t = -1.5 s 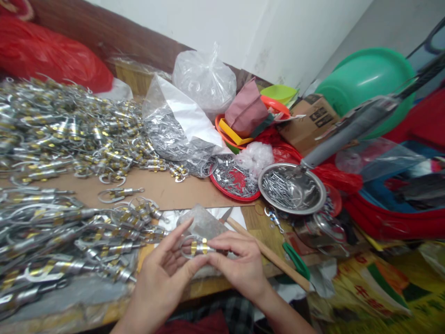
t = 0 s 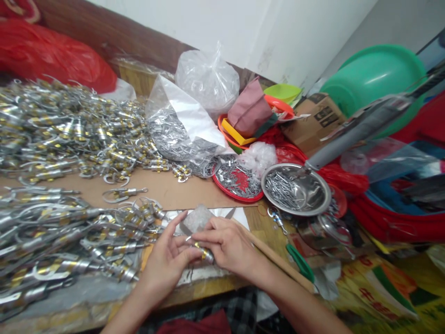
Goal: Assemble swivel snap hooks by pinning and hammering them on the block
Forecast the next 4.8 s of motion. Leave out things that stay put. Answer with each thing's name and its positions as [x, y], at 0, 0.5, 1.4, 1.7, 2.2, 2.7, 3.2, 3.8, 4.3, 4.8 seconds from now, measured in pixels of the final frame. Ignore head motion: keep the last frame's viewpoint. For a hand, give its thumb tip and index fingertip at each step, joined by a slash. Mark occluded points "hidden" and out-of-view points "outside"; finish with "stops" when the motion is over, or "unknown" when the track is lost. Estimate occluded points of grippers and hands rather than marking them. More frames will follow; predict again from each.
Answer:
wooden-handled hammer: [268, 251] [247, 235] [246, 255] [247, 223] [263, 246] stops
silver and brass swivel snap hook: [202, 250] [204, 251] [207, 251] [206, 251] [208, 247] [208, 246] [205, 239] [210, 241] [206, 251] [203, 250]
left hand: [205, 245]/[188, 213] [204, 244]/[186, 213] [205, 245]/[185, 212] [203, 246]/[195, 225] [203, 246]/[206, 245] [202, 249]/[208, 243] [203, 243]/[206, 227] [204, 242]/[206, 244] [202, 247]/[203, 237] [202, 243]/[190, 217]
right hand: [199, 241]/[189, 238] [249, 238]/[246, 228] [252, 264]/[232, 243] [244, 228]/[239, 215] [239, 183]/[232, 172] [237, 185]/[233, 180] [208, 242]/[203, 236] [223, 260]/[207, 253] [210, 259]/[204, 249] unknown

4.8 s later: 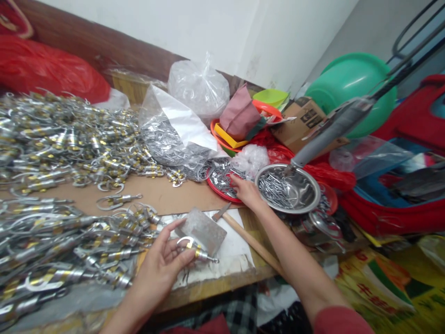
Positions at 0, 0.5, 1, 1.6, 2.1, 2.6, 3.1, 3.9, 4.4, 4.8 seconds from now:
wooden-handled hammer: [254, 244] [254, 244] [254, 244] [254, 244] [254, 244] [251, 233] [231, 254] [245, 230] stops
silver and brass swivel snap hook: [197, 251] [198, 250] [196, 249] [190, 244] [196, 251] [198, 251] [197, 252] [204, 247] [204, 246] [199, 245]
left hand: [196, 245]/[185, 220] [196, 245]/[183, 218] [196, 246]/[184, 218] [195, 247]/[184, 218] [197, 246]/[183, 218] [197, 246]/[182, 218] [198, 247]/[180, 216] [197, 248]/[202, 247] [196, 247]/[199, 233] [196, 250]/[200, 229]

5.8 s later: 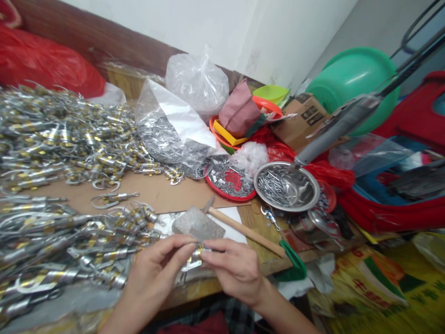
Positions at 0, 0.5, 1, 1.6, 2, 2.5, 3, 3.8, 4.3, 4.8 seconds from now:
wooden-handled hammer: [244, 229] [244, 229] [244, 229] [244, 229] [244, 229] [241, 226] [244, 244] [244, 234] [242, 228] [240, 220]
silver and brass swivel snap hook: [114, 199] [114, 199] [114, 199] [114, 199] [114, 199] [114, 199] [114, 199] [114, 199] [124, 198] hidden
left hand: [194, 250]/[197, 244] [200, 251]/[185, 219] [199, 250]/[184, 216] [197, 252]/[184, 217] [199, 250]/[186, 217] [198, 251]/[184, 218] [198, 251]/[183, 216] [102, 225]/[109, 220] [130, 192]/[128, 204] [97, 167]/[93, 161]
right hand: [212, 260]/[199, 258] [229, 181]/[228, 179] [234, 184]/[230, 183] [205, 247]/[188, 246] [211, 253]/[189, 247] [237, 227]/[234, 220] [253, 257]/[235, 241] [244, 233]/[243, 221] [242, 236]/[243, 222] [244, 219]/[241, 209]

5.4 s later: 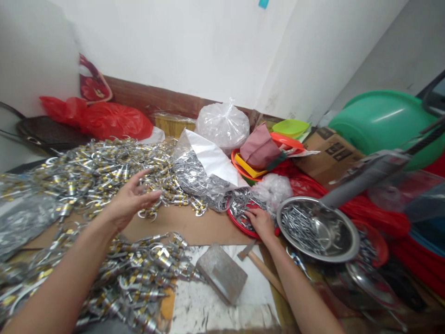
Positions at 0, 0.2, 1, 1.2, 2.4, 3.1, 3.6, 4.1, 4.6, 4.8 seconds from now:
silver and brass swivel snap hook: [147, 192] [204, 247] [217, 284] [219, 286] [219, 295] [221, 298] [221, 294] stops
left hand: [162, 190]/[155, 177] [201, 241]/[200, 231] [220, 293]/[223, 280] [221, 295]/[224, 286] [220, 285]/[214, 263] [223, 292]/[210, 256] [220, 289]/[202, 251] stops
right hand: [247, 212]/[245, 212] [253, 211]/[251, 212] [221, 287]/[219, 287] [225, 292]/[220, 290] [232, 305]/[218, 288] [257, 223]/[249, 220] [230, 280]/[223, 282] [226, 288]/[214, 288] [228, 297]/[215, 292] [232, 296]/[218, 292]

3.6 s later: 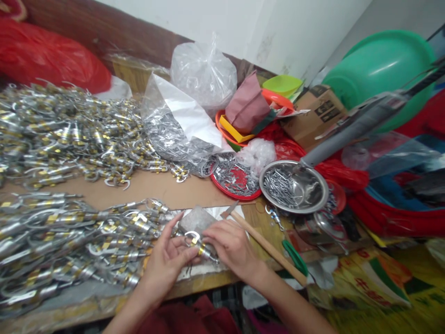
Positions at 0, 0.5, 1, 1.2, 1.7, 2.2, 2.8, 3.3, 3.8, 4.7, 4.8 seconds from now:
wooden-handled hammer: [266, 245] [266, 245] [266, 245] [266, 245] [251, 231] [245, 250] [253, 239] [267, 250] stops
left hand: [200, 244]/[183, 214] [199, 246]/[181, 215] [200, 246]/[182, 214] [200, 245]/[182, 215] [200, 244]/[181, 215] [201, 246]/[181, 214] [197, 246]/[197, 238] [193, 246]/[199, 243] [196, 243]/[199, 231] [197, 245]/[201, 246] [196, 246]/[201, 248]
right hand: [211, 236]/[203, 238] [206, 243]/[194, 244] [207, 249]/[195, 247] [212, 248]/[198, 247] [248, 232]/[246, 218] [255, 261]/[237, 241] [252, 238]/[248, 228] [235, 182]/[237, 177] [229, 188]/[226, 185] [214, 257]/[201, 254] [216, 255]/[202, 252]

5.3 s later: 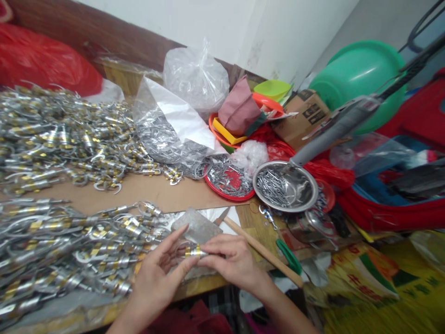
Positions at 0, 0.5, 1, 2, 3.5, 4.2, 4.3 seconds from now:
wooden-handled hammer: [259, 247] [259, 247] [259, 247] [259, 247] [259, 247] [259, 247] [241, 236]
left hand: [196, 254]/[187, 226] [196, 247]/[180, 218] [192, 248]/[173, 216] stops
right hand: [203, 252]/[199, 247] [228, 185]/[229, 183] [211, 229]/[204, 232] [197, 241]/[191, 245] [197, 242]/[200, 247] [225, 231]/[227, 227] [238, 233]/[239, 223]

